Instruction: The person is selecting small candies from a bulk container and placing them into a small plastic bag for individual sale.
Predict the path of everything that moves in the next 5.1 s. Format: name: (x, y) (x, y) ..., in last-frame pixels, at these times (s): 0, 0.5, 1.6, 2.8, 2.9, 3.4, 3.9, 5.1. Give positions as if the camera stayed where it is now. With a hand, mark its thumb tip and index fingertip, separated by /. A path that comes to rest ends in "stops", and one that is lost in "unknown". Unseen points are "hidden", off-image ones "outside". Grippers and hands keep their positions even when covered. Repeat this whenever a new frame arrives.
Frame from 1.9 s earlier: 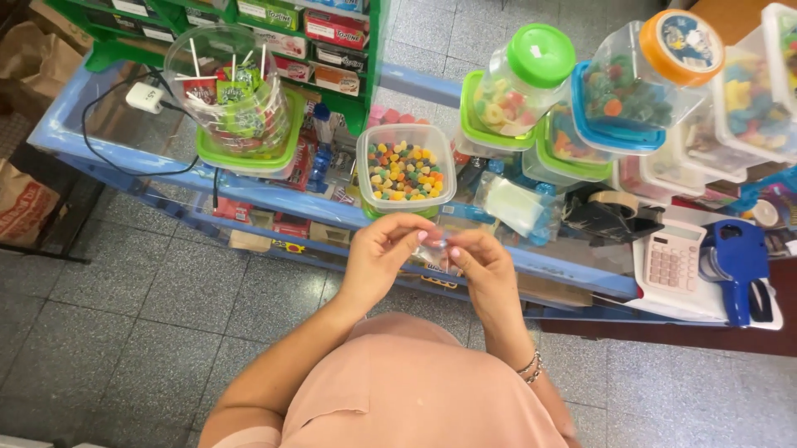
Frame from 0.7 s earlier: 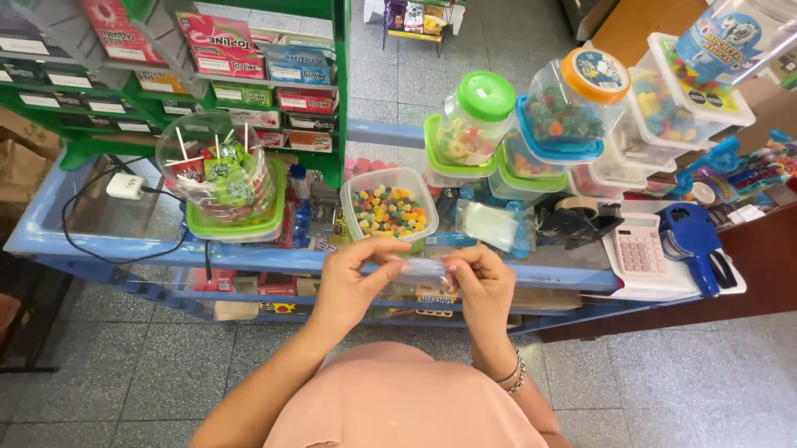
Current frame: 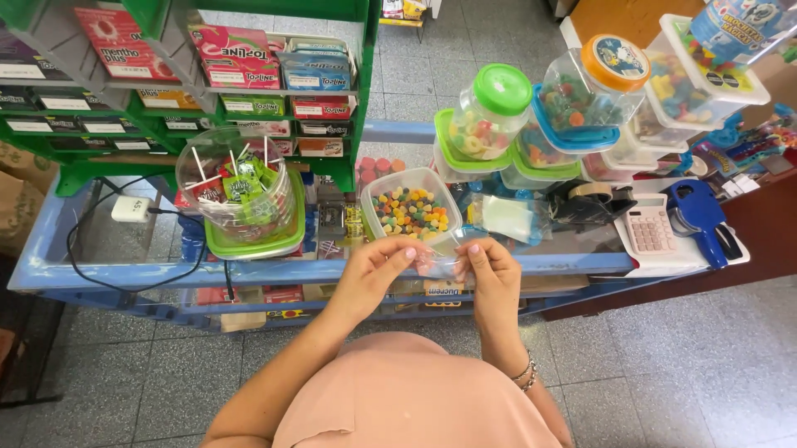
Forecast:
small clear plastic bag: (442, 255) (443, 265) (458, 328) (462, 351) (463, 362) (471, 374) (482, 378) (409, 368)
left hand: (418, 247)/(432, 244) (432, 260)/(428, 256) (451, 302)/(455, 320) (440, 341)/(456, 361) (442, 348)/(457, 371) (437, 348)/(457, 376) (462, 335)/(483, 371) (417, 305)/(445, 293)
right hand: (474, 242)/(461, 252) (451, 270)/(447, 271) (471, 308)/(469, 313) (474, 318)/(469, 331) (485, 347)/(466, 348) (485, 345)/(473, 362) (498, 349)/(478, 364) (439, 367)/(426, 370)

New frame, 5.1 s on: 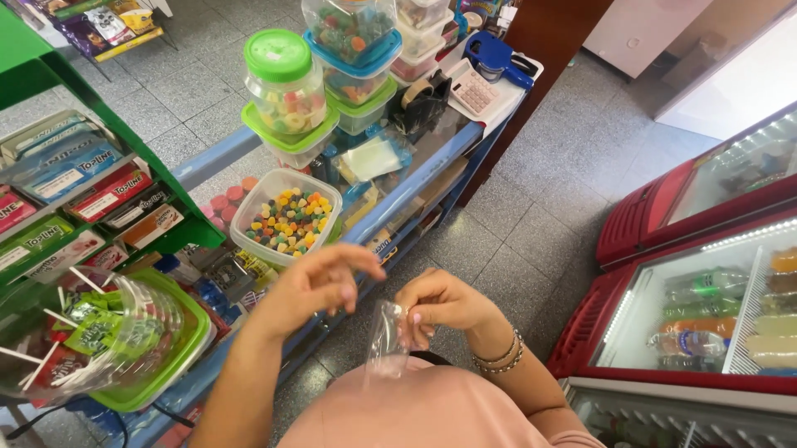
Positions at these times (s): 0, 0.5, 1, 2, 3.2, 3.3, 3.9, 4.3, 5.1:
small clear plastic bag: (387, 341) (401, 360) (501, 390) outside outside outside outside outside (414, 392)
right hand: (408, 320)/(401, 330) (430, 344)/(417, 355) (530, 390)/(513, 390) outside outside outside outside outside (443, 424)/(440, 414)

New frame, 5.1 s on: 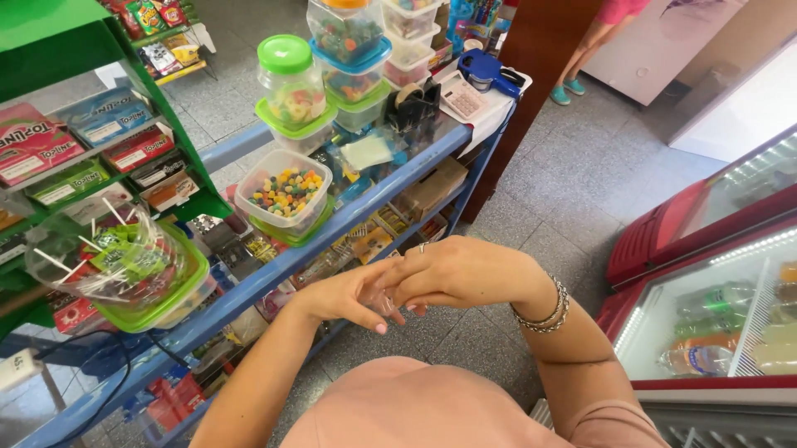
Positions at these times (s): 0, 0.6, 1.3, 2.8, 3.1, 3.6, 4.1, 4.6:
small clear plastic bag: (382, 300) (325, 294) (340, 275) hidden (42, 381) (323, 313) (317, 347) (308, 340)
left hand: (383, 332)/(417, 265) (325, 298)/(358, 277) (352, 303)/(341, 258) unknown
right hand: (397, 306)/(398, 306) (668, 205)/(714, 143) (364, 289)/(350, 265) (491, 121)/(474, 82) (409, 174)/(391, 129) (330, 330)/(332, 307) (310, 359)/(325, 346) (324, 330)/(321, 293)

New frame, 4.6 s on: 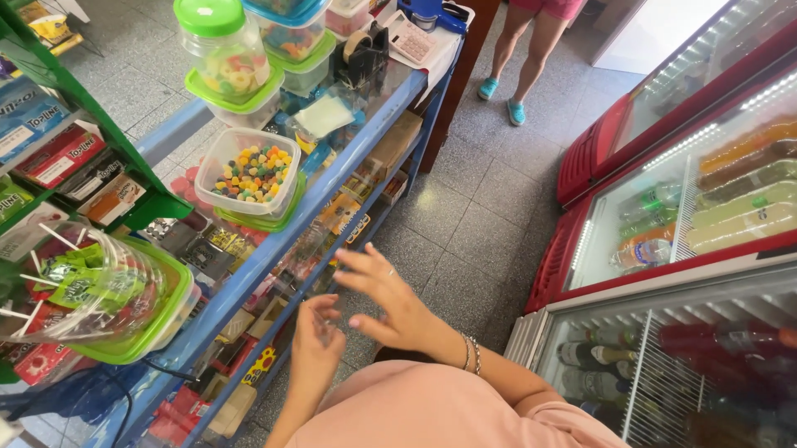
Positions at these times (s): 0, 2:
small clear plastic bag: (324, 326) outside
left hand: (336, 332)/(333, 301) (46, 434)/outside
right hand: (355, 315)/(341, 279) (444, 59)/outside

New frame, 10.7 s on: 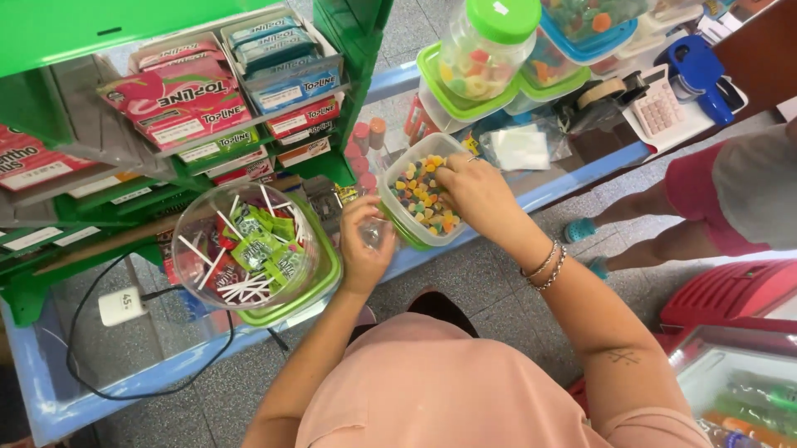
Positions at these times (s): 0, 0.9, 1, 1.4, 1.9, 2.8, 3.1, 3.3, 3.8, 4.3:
pinch of small gummy candies: hidden hidden (435, 180) (375, 230) (377, 232) (365, 225) stops
right hand: (448, 198)/(447, 187) (436, 183)/(438, 176) (437, 185)/(441, 176) (383, 230)/(383, 221) (387, 242)/(384, 235) (457, 167)/(452, 161) (441, 172)/(436, 168) (426, 169)/(427, 169) (425, 170)/(424, 174) (407, 190)/(397, 187)

